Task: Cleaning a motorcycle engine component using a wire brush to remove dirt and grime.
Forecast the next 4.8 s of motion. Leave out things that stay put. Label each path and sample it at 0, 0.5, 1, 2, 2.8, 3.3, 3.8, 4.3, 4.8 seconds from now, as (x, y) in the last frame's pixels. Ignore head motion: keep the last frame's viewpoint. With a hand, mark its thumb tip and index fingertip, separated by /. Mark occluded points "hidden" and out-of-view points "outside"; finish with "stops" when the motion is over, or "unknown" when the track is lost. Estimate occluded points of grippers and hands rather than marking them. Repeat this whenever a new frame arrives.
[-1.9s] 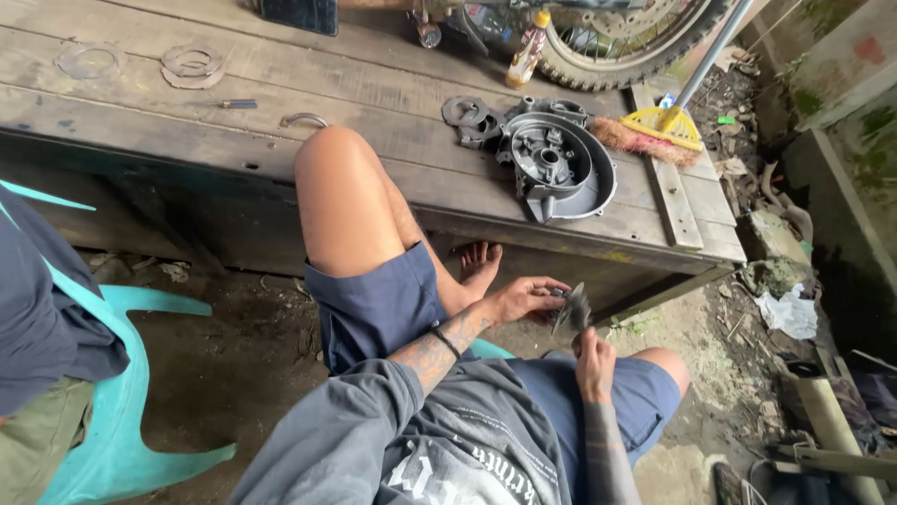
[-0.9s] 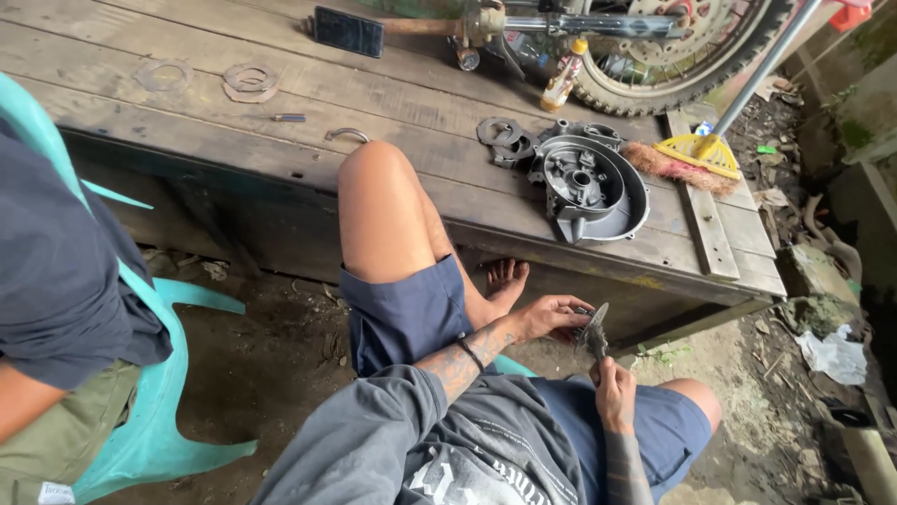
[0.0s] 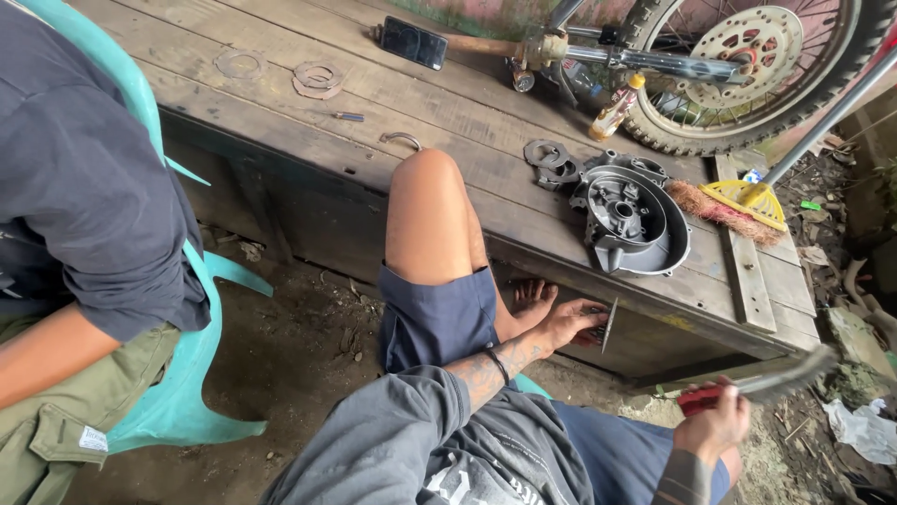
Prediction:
red-handled wire brush: (757, 386) (757, 421) (660, 382) (642, 365) (629, 362) (638, 365) (618, 356) (623, 359) (720, 401)
right hand: (732, 387)/(723, 381) (748, 419)/(749, 414) (666, 382)/(639, 397) (650, 375)/(621, 389) (631, 377)/(608, 393) (638, 380)/(613, 391) (623, 370)/(600, 390) (624, 372)/(601, 391) (717, 413)/(675, 405)

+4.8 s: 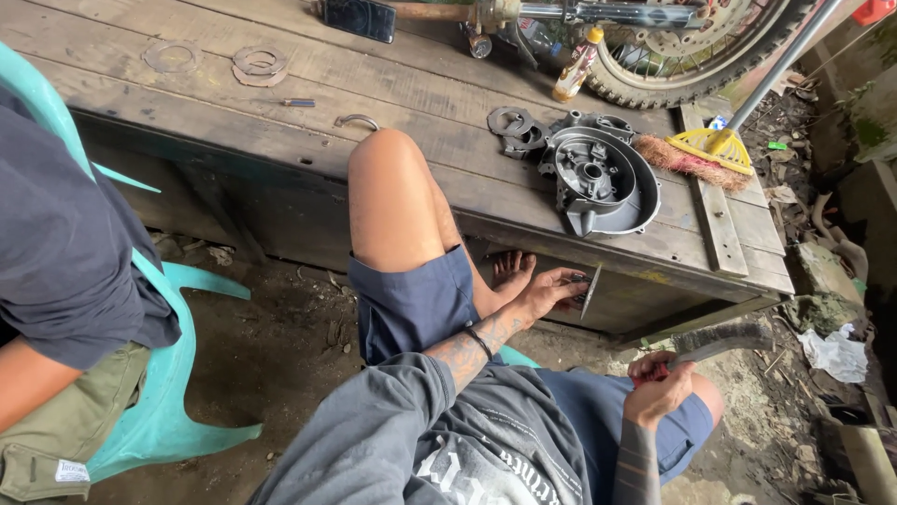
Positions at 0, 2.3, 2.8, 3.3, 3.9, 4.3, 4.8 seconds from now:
red-handled wire brush: (698, 351) hidden hidden hidden (607, 323) stops

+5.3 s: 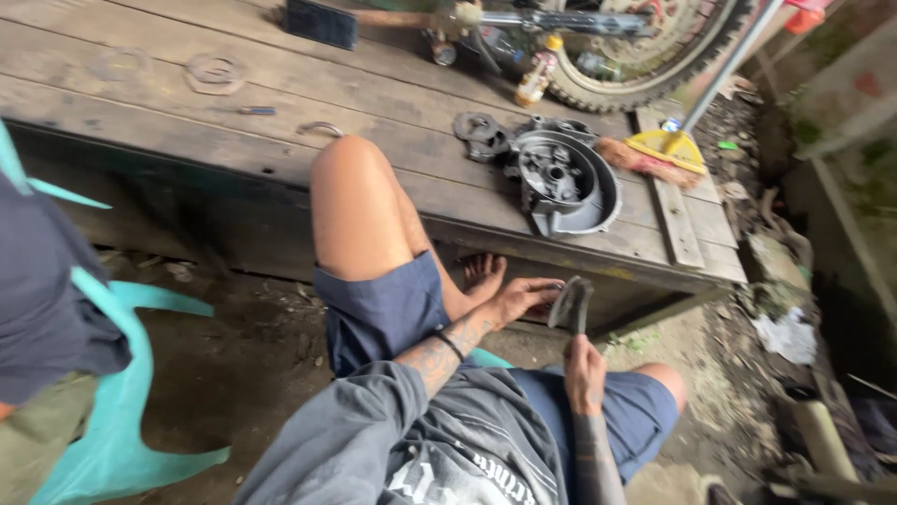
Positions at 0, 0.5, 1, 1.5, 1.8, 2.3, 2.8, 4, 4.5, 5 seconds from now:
left hand: (559, 294)/(566, 283) (560, 286)/(568, 279) (559, 286)/(567, 282) (560, 285)/(568, 282) (558, 287)/(566, 283) (558, 285)/(565, 281) (557, 283)/(566, 280) (553, 283)/(565, 278) (551, 281)/(563, 277) (547, 276)/(559, 273)

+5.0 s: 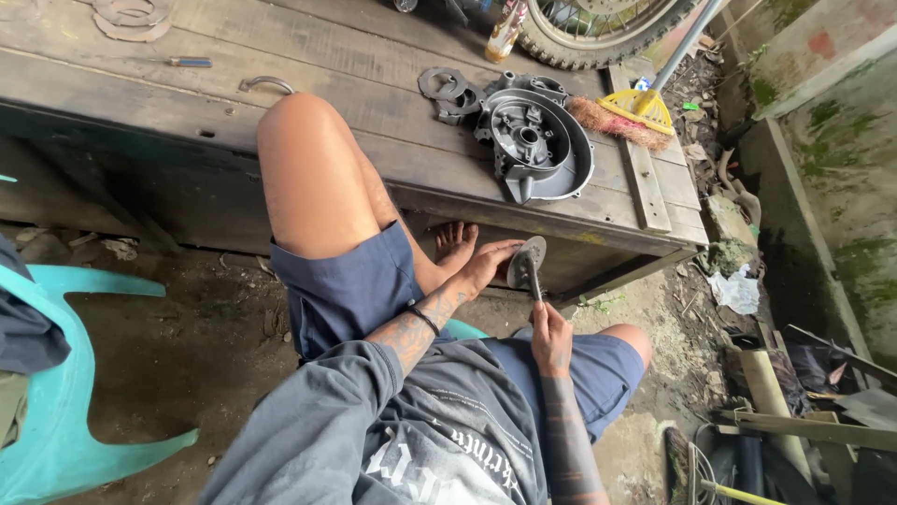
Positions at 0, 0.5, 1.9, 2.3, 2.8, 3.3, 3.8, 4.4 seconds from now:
round metal gear disc: (526, 262) (525, 259) (516, 258) (514, 253) (508, 251) (515, 263) (518, 268) (521, 271)
red-handled wire brush: (535, 286) (548, 279) (524, 290) (536, 281) (548, 300) (534, 286) (536, 287) (550, 286)
left hand: (519, 245)/(531, 241) (523, 244)/(531, 241) (512, 240)/(528, 242) (510, 233)/(523, 247) (495, 234)/(512, 244) (509, 239)/(516, 262) (514, 240)/(526, 259) (514, 249)/(529, 252)
right hand: (540, 303)/(533, 326) (549, 297)/(536, 321) (534, 302)/(528, 327) (541, 298)/(540, 328) (554, 315)/(540, 337) (542, 305)/(540, 333) stops

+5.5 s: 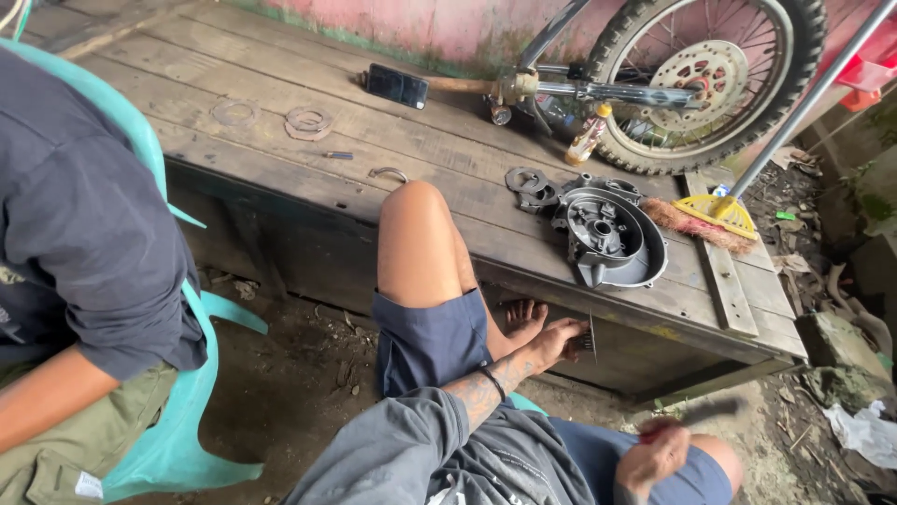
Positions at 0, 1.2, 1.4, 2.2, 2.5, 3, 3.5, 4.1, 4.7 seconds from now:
red-handled wire brush: (691, 418) (592, 371) (603, 365) (593, 369) (592, 367) (592, 373) (604, 376) (594, 374) (602, 367)
right hand: (684, 437)/(657, 430) (603, 385)/(604, 414) (614, 381)/(612, 412) (611, 382)/(611, 416) (605, 383)/(602, 414) stops

